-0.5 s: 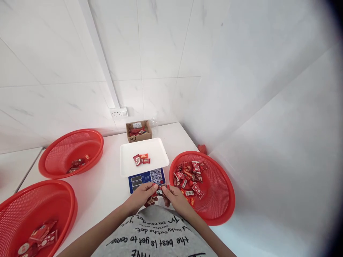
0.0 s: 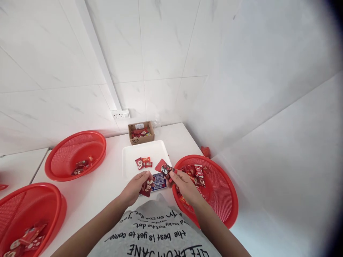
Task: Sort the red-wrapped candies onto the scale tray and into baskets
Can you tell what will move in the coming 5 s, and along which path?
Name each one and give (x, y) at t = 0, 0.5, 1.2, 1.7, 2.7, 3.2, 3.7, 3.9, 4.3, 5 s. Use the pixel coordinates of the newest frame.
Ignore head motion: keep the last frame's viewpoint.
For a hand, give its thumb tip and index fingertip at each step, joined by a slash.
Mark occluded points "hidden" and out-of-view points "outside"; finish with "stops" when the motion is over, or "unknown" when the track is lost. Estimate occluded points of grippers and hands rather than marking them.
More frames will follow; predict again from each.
red and black candy packet: (165, 169) (163, 162) (154, 154) stops
dark red patterned candy packet: (147, 186) (139, 193) (132, 211) (154, 214) (146, 200) (149, 184) (151, 182) (151, 181) (147, 182) (142, 202)
left hand: (151, 170)/(152, 180) (145, 178)/(144, 185) (138, 202)/(138, 198) (158, 219)/(157, 192) (151, 198)/(149, 195) (152, 187)/(151, 181) (153, 186)/(153, 179) (152, 185)/(153, 178) (149, 185)/(149, 181) (144, 200)/(145, 196)
right hand: (169, 171)/(169, 182) (165, 167)/(163, 175) (146, 184)/(147, 185) (152, 209)/(154, 214) (194, 205)/(193, 196) unknown

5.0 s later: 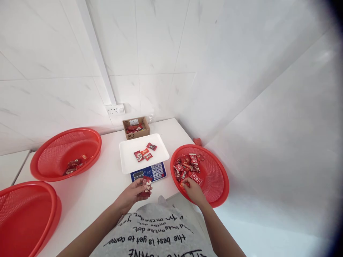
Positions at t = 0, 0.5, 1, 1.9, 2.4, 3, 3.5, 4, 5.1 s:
dark red patterned candy packet: (146, 187) (147, 192) (163, 185) (158, 183) (169, 174) (171, 172) (166, 175) (176, 176) (178, 180)
small orange-red candy packet: (184, 184) (182, 177) (182, 171) (169, 179) (179, 173) (179, 173) (174, 179) hidden hidden
left hand: (149, 184)/(149, 183) (151, 189)/(149, 188) (167, 182)/(164, 180) (161, 181)/(159, 182) (170, 173)/(169, 171) (166, 167)/(164, 173) (163, 171)/(161, 176) (172, 171)/(170, 176) (175, 178)/(172, 180)
right hand: (183, 184)/(183, 185) (182, 179)/(180, 179) (181, 174)/(178, 174) (168, 178)/(167, 175) (179, 172)/(176, 170) (177, 166)/(178, 172) (171, 170)/(172, 176) (181, 171)/(183, 178) (185, 177)/(187, 185)

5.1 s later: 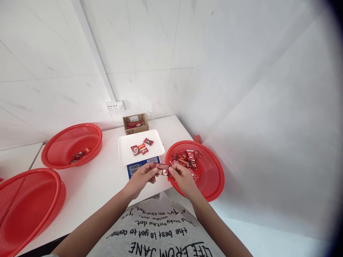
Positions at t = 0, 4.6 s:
dark red patterned candy packet: (162, 170) (148, 148)
right hand: (168, 167)/(171, 175) (169, 142)/(167, 140)

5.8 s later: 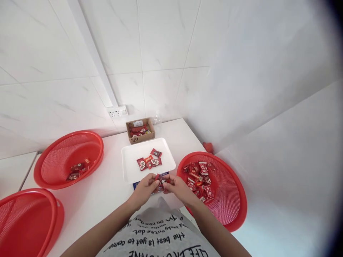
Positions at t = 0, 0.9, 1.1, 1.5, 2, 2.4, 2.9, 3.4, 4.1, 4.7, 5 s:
large red plastic basket: (26, 225) (26, 225) (26, 225) (26, 225) (61, 229) (81, 232) (82, 225) (82, 225) (85, 231) (80, 237) (81, 237)
dark red patterned candy packet: (156, 162) (156, 162) (156, 162) (156, 162) (156, 162) (156, 162) (156, 162) (156, 162) (155, 160) (88, 220) (88, 220)
small red candy: hidden hidden hidden (149, 167) (149, 167) (149, 167) (149, 167) (142, 171) (85, 213) stops
left hand: (160, 180)/(161, 182) (164, 163)/(160, 150) (164, 164)/(162, 153) (81, 192)/(61, 195) unknown
right hand: (162, 184)/(160, 180) (190, 184)/(189, 174) (191, 184)/(190, 175) (194, 194)/(192, 185) (192, 198)/(192, 188) (195, 192)/(194, 183) (192, 183)/(189, 176) (184, 184)/(180, 177) (155, 165)/(152, 159) (145, 164)/(144, 155) (147, 158)/(146, 158)

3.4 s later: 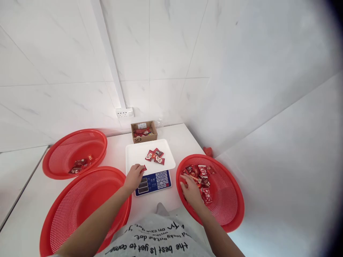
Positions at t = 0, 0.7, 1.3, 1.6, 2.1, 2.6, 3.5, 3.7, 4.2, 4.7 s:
large red plastic basket: (86, 213) (88, 219) (83, 224) (84, 224) (88, 220) (84, 222) (56, 231) (65, 221) (51, 224) (73, 200)
dark red patterned candy packet: (159, 160) (156, 160) (91, 210) (91, 210) (91, 210) hidden hidden hidden hidden hidden
small red candy: (144, 168) (88, 204) (88, 204) (88, 204) (88, 204) hidden hidden hidden hidden hidden
left hand: (142, 171)/(145, 170) (131, 210)/(128, 193) (122, 221)/(122, 200) (124, 220)/(125, 199) (128, 214)/(130, 201) (113, 191)/(112, 186) (103, 181)/(89, 176) (107, 177)/(98, 169) (101, 186)/(98, 175) (114, 186)/(116, 173)
right hand: (183, 181)/(179, 175) (157, 163)/(154, 157) (147, 162)/(147, 153) (149, 156)/(148, 156) (108, 180)/(109, 176) (180, 182)/(180, 178) (194, 193)/(196, 185) stops

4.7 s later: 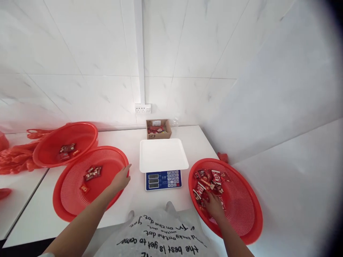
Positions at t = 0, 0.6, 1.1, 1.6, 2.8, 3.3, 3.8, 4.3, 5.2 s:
handful of red candy packets: hidden hidden hidden hidden (180, 170) (174, 173) (178, 173) (171, 175) (174, 175)
left hand: (128, 175)/(130, 164) (133, 166)/(128, 158) (172, 184)/(173, 175) (152, 189)/(156, 182) (175, 164)/(175, 167) (171, 170)/(168, 169) (171, 176)/(171, 169) (161, 176)/(162, 173) (161, 166)/(159, 162)
right hand: (205, 198)/(206, 191) (212, 198)/(210, 189) (200, 191)/(198, 183) (194, 191)/(193, 185) (180, 166)/(179, 165) (170, 167)/(171, 169) (177, 165)/(175, 168) (170, 167)/(169, 170) (172, 167)/(171, 168)

